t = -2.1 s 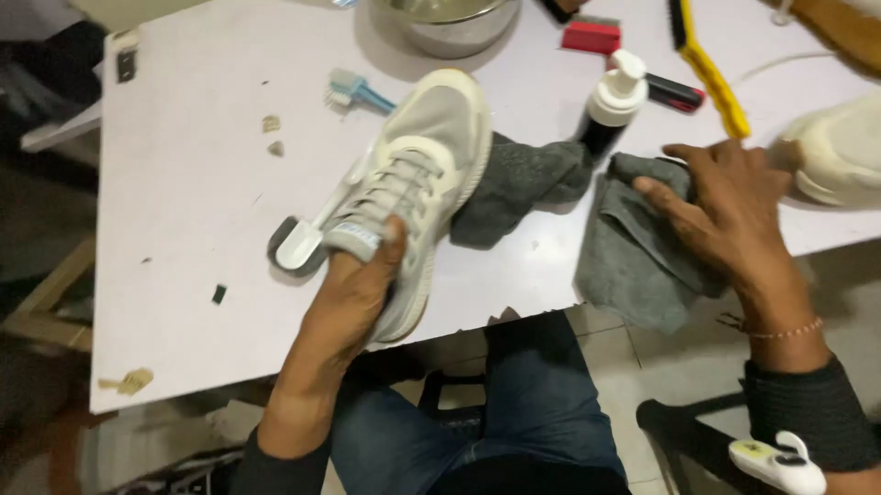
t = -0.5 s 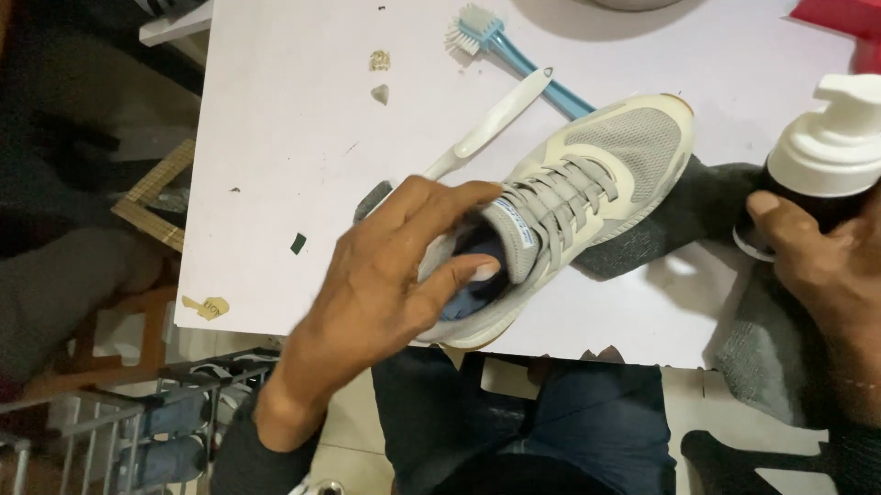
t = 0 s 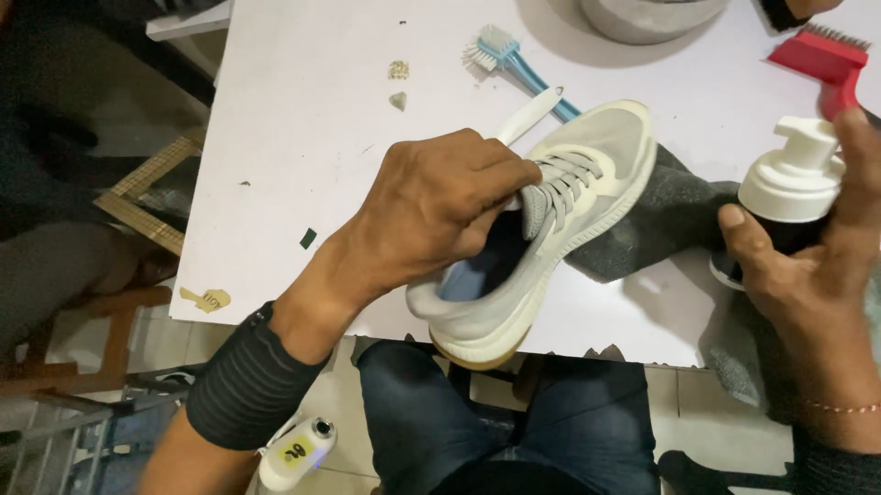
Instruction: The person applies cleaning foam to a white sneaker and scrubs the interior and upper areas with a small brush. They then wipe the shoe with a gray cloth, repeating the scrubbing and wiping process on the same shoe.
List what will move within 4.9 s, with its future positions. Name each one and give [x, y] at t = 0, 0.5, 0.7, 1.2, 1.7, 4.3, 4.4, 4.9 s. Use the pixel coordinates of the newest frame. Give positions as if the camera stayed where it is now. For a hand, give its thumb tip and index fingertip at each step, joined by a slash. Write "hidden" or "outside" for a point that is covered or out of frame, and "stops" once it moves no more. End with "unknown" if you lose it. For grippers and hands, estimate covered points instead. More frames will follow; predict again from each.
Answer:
white and gray sneaker: [537, 231] [586, 230] [651, 197] [663, 236] [658, 223] hidden [535, 182] [535, 185]
black foam bottle with white pump: [785, 206] outside outside [767, 301] [813, 319] [684, 268] [683, 264] [678, 274]
left hand: [492, 182]/[531, 177] [492, 173]/[491, 147] [525, 154]/[520, 99] [651, 208]/[674, 157] [636, 319]/[649, 125] unknown
right hand: [734, 207]/[853, 110] outside [857, 336]/outside [732, 296]/[855, 214] [776, 303]/outside [650, 286]/[663, 227] [649, 281]/[663, 224] [643, 292]/[655, 246]

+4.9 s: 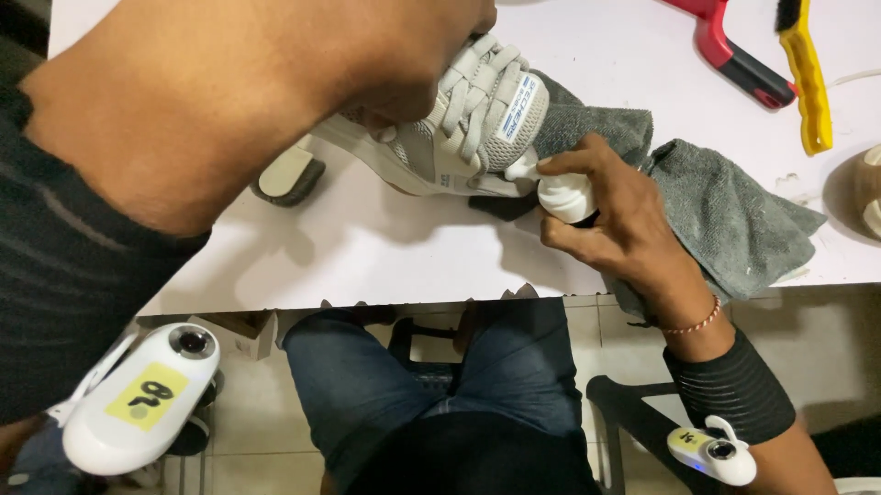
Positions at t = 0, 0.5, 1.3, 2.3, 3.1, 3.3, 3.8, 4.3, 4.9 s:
white and gray sneaker: [433, 122] [421, 118] [354, 116] [365, 99] [351, 121] [332, 155] [314, 226] [306, 261] [290, 245]
black foam bottle with white pump: [570, 198] [571, 189] [560, 132] [520, 114] [584, 62] [659, 13] [685, 30] stops
white brush with gray sponge head: [290, 173] [290, 173] [290, 173] [290, 173] [290, 173] [290, 173] [290, 173] [290, 173] [347, 85]
right hand: [541, 220]/[548, 172] [544, 208]/[553, 154] [531, 165]/[523, 103] [509, 161]/[479, 110] [547, 87]/outside [615, 17]/outside outside [393, 70]/[303, 53] [368, 90]/[387, 71]

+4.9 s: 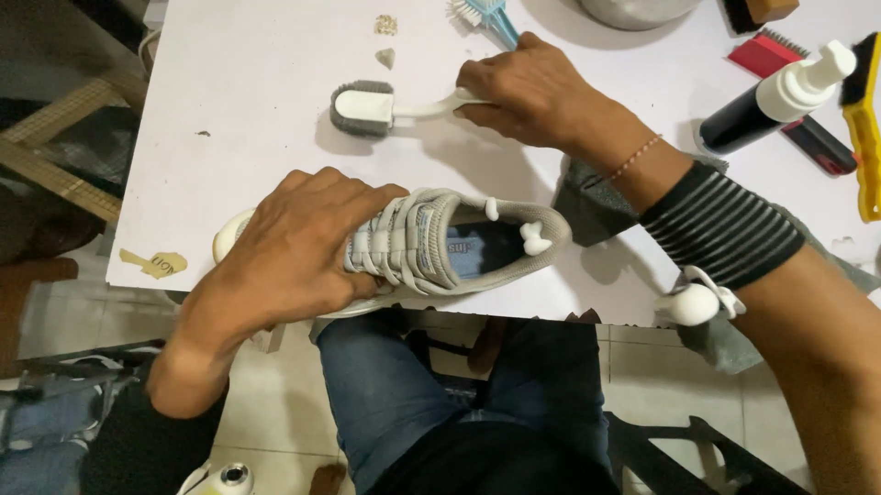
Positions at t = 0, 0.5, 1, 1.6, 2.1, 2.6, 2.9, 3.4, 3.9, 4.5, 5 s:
white and gray sneaker: [392, 247] [383, 230] [396, 236] [407, 159] [459, 137] [481, 145] [383, 72] [437, 89] [507, 107] [504, 103] [434, 112]
white brush with gray sponge head: [447, 104] [604, 138] [601, 132] [674, 189] [642, 212] [627, 199] [616, 194] [728, 295] [733, 283] [583, 231] [592, 228]
left hand: [382, 291]/[401, 199] [371, 272]/[396, 177] [432, 280]/[413, 170] [377, 147]/[416, 110] [445, 139]/[499, 79] [473, 117]/[548, 94] [488, 132]/[569, 101] [554, 130]/[586, 133] [466, 170]/outside [481, 113]/[501, 58] [404, 119]/[412, 68]
right hand: [466, 111]/[487, 97] [628, 156]/[646, 146] [656, 148]/[660, 98] [703, 203]/[708, 172] [644, 228]/[670, 221] [649, 222]/[633, 191] [644, 226]/[629, 190] [585, 218]/[584, 203] [574, 214]/[596, 232] [591, 272]/[563, 197] [626, 286]/[611, 211]

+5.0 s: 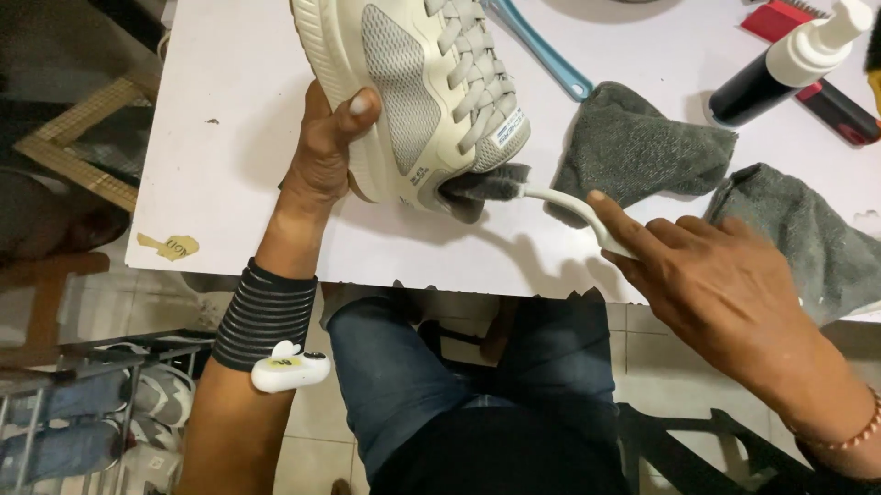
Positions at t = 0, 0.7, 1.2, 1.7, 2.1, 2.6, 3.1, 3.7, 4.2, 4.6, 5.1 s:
white and gray sneaker: [410, 94] [404, 103] [422, 107] [407, 104] [393, 106] [413, 109] [396, 101] [410, 109] [404, 103] [385, 93] [391, 98]
white brush with gray sponge head: [575, 208] [549, 224] [536, 219] [567, 225] [560, 222] [524, 222] [554, 224] [518, 218] [551, 223] stops
left hand: [376, 99]/[391, 50] [377, 120]/[383, 78] [396, 130]/[396, 90] [380, 127]/[387, 93] [367, 125]/[368, 87] [383, 124]/[395, 96] [369, 128]/[376, 88] [376, 127]/[386, 97] [374, 124]/[382, 93] [362, 120]/[358, 78] [363, 123]/[364, 83]
right hand: [613, 267]/[596, 191] [547, 261]/[609, 276] [535, 246]/[596, 262] [564, 261]/[626, 276] [557, 253]/[618, 270] [524, 244]/[580, 266] [551, 258]/[613, 282] [519, 243]/[582, 270] [550, 259]/[613, 285] [555, 256]/[615, 271] [545, 248]/[599, 289]

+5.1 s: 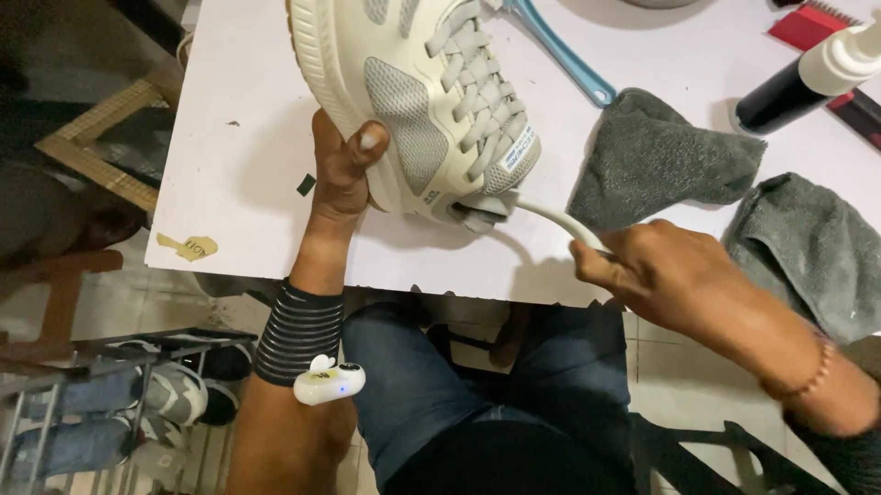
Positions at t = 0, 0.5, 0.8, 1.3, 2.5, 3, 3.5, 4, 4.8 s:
white and gray sneaker: [413, 103] [417, 106] [415, 104] [422, 107] [409, 97] [412, 105] [465, 109] [450, 102] [402, 91]
white brush with gray sponge head: [570, 226] [536, 229] [558, 223] [534, 227] [545, 218] [583, 217] [555, 221] [576, 218] [576, 223]
left hand: [385, 128]/[386, 88] [385, 126]/[387, 84] [386, 127]/[388, 83] [389, 132]/[394, 92] [381, 116]/[380, 76] [390, 115]/[397, 95] [431, 139]/[432, 110] [418, 128]/[415, 120] [378, 114]/[386, 76]
right hand: [567, 255]/[622, 298] [532, 256]/[597, 281] [554, 262]/[616, 293] [537, 262]/[593, 285] [545, 245]/[593, 271] [578, 256]/[650, 278] [557, 243]/[614, 265] [575, 246]/[639, 274] [572, 259]/[635, 285]

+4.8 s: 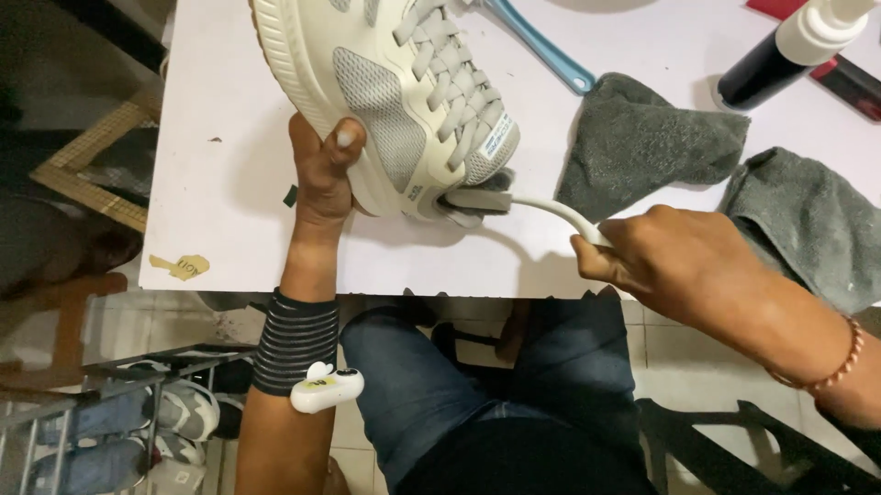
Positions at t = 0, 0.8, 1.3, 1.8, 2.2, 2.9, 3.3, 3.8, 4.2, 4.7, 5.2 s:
white and gray sneaker: [385, 96] [385, 97] [407, 91] [425, 96] [391, 94] [345, 85] [311, 86] [319, 93] [322, 84] [324, 90] [369, 90]
white brush with gray sponge head: [570, 217] [578, 230] [555, 215] [526, 208] [532, 213] [610, 220] [585, 198] [559, 175] [571, 172] [610, 172] [600, 160]
left hand: [363, 121]/[370, 82] [360, 120]/[365, 89] [373, 119]/[387, 86] [380, 122]/[399, 92] [356, 113]/[362, 64] [313, 119]/[330, 80] [286, 128]/[313, 106] [306, 128]/[298, 84] [306, 130]/[325, 78] [292, 116]/[334, 52] [328, 112]/[373, 56]
right hand: [568, 254]/[633, 276] [572, 266]/[641, 293] [550, 249]/[621, 272] [529, 229]/[613, 253] [534, 234]/[587, 273] [609, 252]/[660, 284] [597, 224]/[581, 205] [555, 197]/[557, 183] [566, 198]/[566, 161] [597, 194]/[598, 152] [605, 176]/[606, 148]

